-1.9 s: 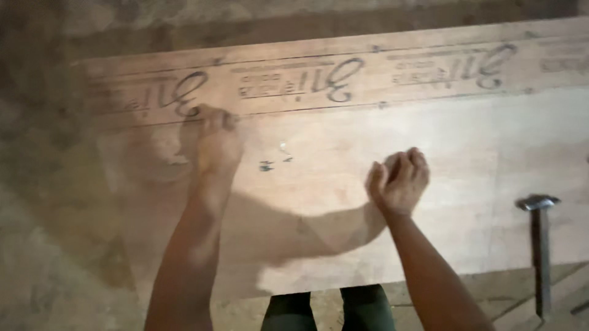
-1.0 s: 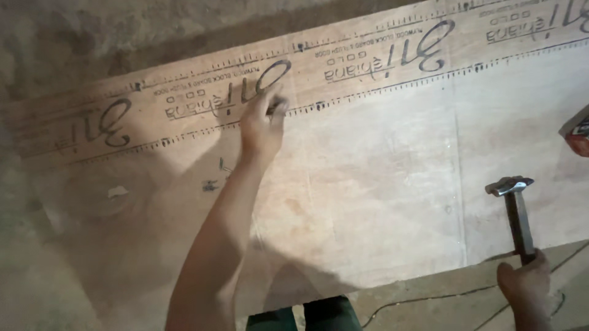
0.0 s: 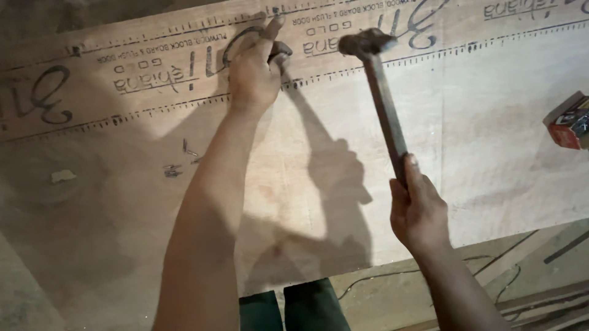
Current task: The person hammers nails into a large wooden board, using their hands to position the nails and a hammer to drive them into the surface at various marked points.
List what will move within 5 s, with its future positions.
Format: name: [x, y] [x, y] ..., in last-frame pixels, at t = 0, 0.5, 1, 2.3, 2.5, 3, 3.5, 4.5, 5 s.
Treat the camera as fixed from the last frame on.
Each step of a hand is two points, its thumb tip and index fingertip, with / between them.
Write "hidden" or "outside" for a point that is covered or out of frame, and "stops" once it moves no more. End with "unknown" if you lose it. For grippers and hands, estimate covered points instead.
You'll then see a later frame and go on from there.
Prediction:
hammer: [390, 124] [338, 105] [330, 104] [342, 139] [348, 129] [344, 121] [366, 167] [386, 151] [397, 139]
small nail: hidden hidden hidden hidden hidden hidden hidden [289, 100] [307, 71]
left hand: [276, 57]/[278, 18] [284, 48]/[284, 21] [286, 47]/[281, 25] [276, 105]/[277, 83] [276, 102]/[277, 81] [274, 103]/[275, 81] [254, 127]/[250, 112] [285, 107]/[289, 95] [301, 73]/[307, 39]
right hand: [392, 182]/[413, 155] [359, 162]/[363, 128] [354, 159]/[356, 125] [357, 178]/[361, 152] [359, 175]/[366, 149] [359, 171]/[360, 142] [362, 184]/[371, 169] [369, 173]/[368, 168] [371, 178]/[385, 159]

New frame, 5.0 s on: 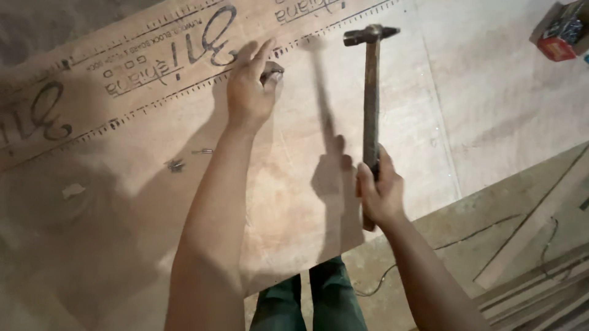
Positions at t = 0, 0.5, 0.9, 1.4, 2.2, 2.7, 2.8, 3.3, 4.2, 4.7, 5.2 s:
hammer: [371, 124] [341, 112] [333, 112] [333, 117] [338, 121] [338, 122] [341, 117] [344, 120] [349, 144] [343, 145] [334, 146]
small nail: hidden hidden hidden hidden hidden [261, 110] [263, 112] [280, 130] [281, 109] [278, 107] [284, 103]
left hand: [275, 75]/[272, 42] [272, 73]/[274, 41] [273, 70]/[278, 48] [278, 68]/[281, 38] [264, 106]/[260, 103] [261, 114]/[255, 105] [260, 110]/[257, 105] [281, 135]/[278, 124] [277, 113]/[275, 78] [272, 108]/[274, 74] [275, 102]/[284, 69]
right hand: [363, 165]/[374, 143] [355, 171]/[360, 140] [347, 167]/[350, 135] [349, 172]/[351, 141] [355, 169]/[360, 141] [352, 174]/[355, 145] [355, 172]/[357, 142] [356, 172]/[359, 143] [368, 189]/[369, 164] [364, 192]/[363, 163] [356, 191]/[354, 164]

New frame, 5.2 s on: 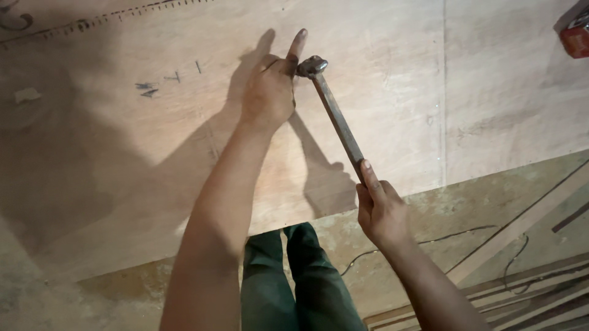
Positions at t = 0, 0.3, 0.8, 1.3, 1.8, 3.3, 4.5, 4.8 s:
hammer: [346, 135] [348, 131] [361, 144] [355, 145] [350, 140] [370, 179] [349, 176] [350, 184]
small nail: [297, 76] [298, 75] [307, 92] [307, 92] [307, 92] hidden hidden hidden
small nail: hidden hidden hidden [248, 71] [249, 73] [299, 138] [302, 139] [309, 144]
left hand: [286, 72]/[304, 33] [287, 67]/[301, 30] [230, 83]/[204, 64] [235, 82]/[222, 68] [248, 73]/[243, 63] [295, 140]/[301, 109] [302, 140]/[306, 122] [168, 93]/[155, 88]
right hand: [359, 187]/[366, 160] [360, 184]/[367, 156] [366, 198]/[374, 173] [363, 196]/[371, 172] [362, 195]/[367, 170] [373, 208]/[386, 184] [364, 217]/[362, 193] [366, 219]/[368, 198]

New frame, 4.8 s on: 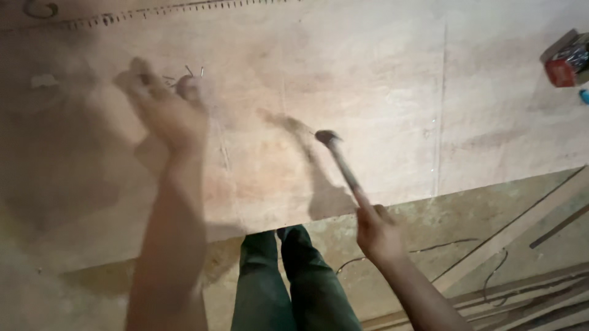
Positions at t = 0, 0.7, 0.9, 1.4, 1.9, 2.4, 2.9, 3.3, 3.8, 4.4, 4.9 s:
hammer: [351, 178] [359, 179] [344, 180] [374, 197] [364, 193] [367, 213] [386, 186] [386, 183] [381, 195] [371, 188] [364, 182]
small nail: hidden hidden hidden hidden [185, 65] [292, 174] [330, 146] [337, 148] [334, 142] stops
left hand: [176, 74]/[163, 68] [187, 83]/[179, 84] [185, 82]/[177, 79] [190, 78]/[185, 74] [187, 63]/[178, 58] [290, 175]/[290, 165] [328, 147]/[334, 141] [330, 149]/[345, 125] [317, 145]/[342, 118] [332, 140]/[342, 119] [329, 140]/[346, 118]
right hand: [364, 214]/[368, 194] [367, 217]/[372, 197] [355, 217]/[356, 197] [371, 225]/[381, 203] [359, 221]/[366, 203] [363, 240]/[373, 222] [373, 212]/[390, 193] [375, 208]/[390, 188] [377, 227]/[390, 208] [369, 223]/[381, 202] [367, 220]/[375, 198]

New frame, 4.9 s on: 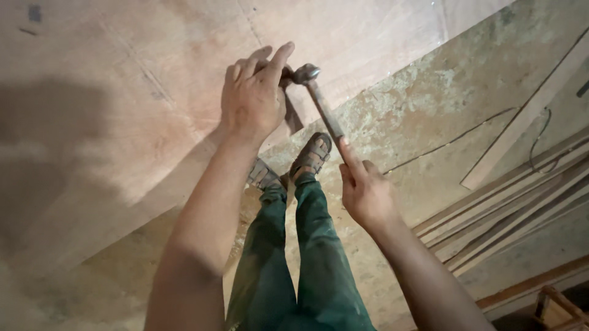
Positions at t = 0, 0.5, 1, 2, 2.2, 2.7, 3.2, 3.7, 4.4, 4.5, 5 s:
hammer: [332, 125] [336, 134] [353, 159] [395, 182] [349, 147] [338, 94] [329, 107] [353, 76] [372, 45] [369, 38] [368, 39]
small pile of nails: [34, 14] [34, 14] [34, 14] [34, 14] [34, 14] [34, 14] [35, 87] [36, 142] [73, 117] [73, 117] hidden
small nail: [286, 80] [291, 83] [297, 87] hidden hidden hidden hidden hidden hidden hidden hidden
small nail: hidden hidden hidden hidden hidden hidden hidden hidden [36, 92] [23, 87] outside
left hand: [276, 83]/[288, 47] [270, 87]/[271, 60] [278, 84]/[278, 52] [283, 84]/[286, 60] [288, 94]/[290, 68] [293, 94]/[274, 51] [85, 94]/outside [46, 134]/[9, 124] [42, 105]/[30, 92] [32, 95]/[22, 82] outside
right hand: [345, 170]/[348, 142] [349, 180]/[351, 155] [347, 180]/[352, 161] [355, 180]/[359, 163] [354, 181]/[358, 156] [317, 110]/[319, 111] [311, 129]/[322, 125] [337, 99]/[343, 97] [358, 61]/[360, 65] [355, 60]/[358, 62] [353, 54]/[355, 56]

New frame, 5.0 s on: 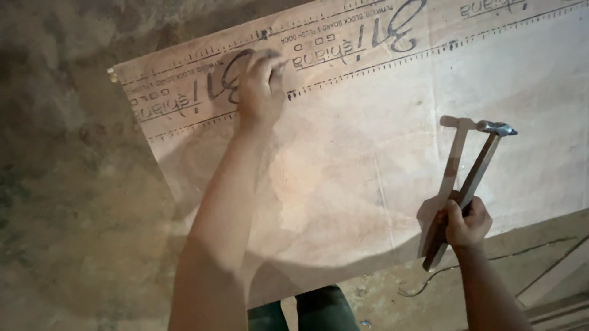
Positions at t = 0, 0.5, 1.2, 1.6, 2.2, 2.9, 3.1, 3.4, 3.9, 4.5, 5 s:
hammer: [467, 191] [467, 187] [366, 109] [362, 106] [383, 156] [349, 141] [360, 149] [378, 149] [378, 138] [450, 177] [452, 175]
small nail: [282, 63] [298, 56] [302, 53] [302, 51] hidden hidden hidden hidden hidden hidden hidden
left hand: [277, 65]/[280, 58] [296, 59]/[289, 11] [300, 54]/[297, 27] [300, 53]/[295, 18] [293, 135]/[278, 111] [292, 128]/[279, 106] [292, 128]/[278, 107] [291, 127]/[278, 108] [294, 129]/[278, 107] [263, 172]/[266, 161] [282, 205]/[280, 200]
right hand: [452, 199]/[452, 200] [449, 194]/[455, 193] [375, 170]/[386, 138] [367, 165]/[375, 132] [379, 193]/[396, 180] [363, 182]/[364, 159] [363, 185]/[368, 168] [371, 176]/[371, 168] [378, 182]/[390, 156] [418, 199]/[421, 201] [423, 198]/[425, 199]

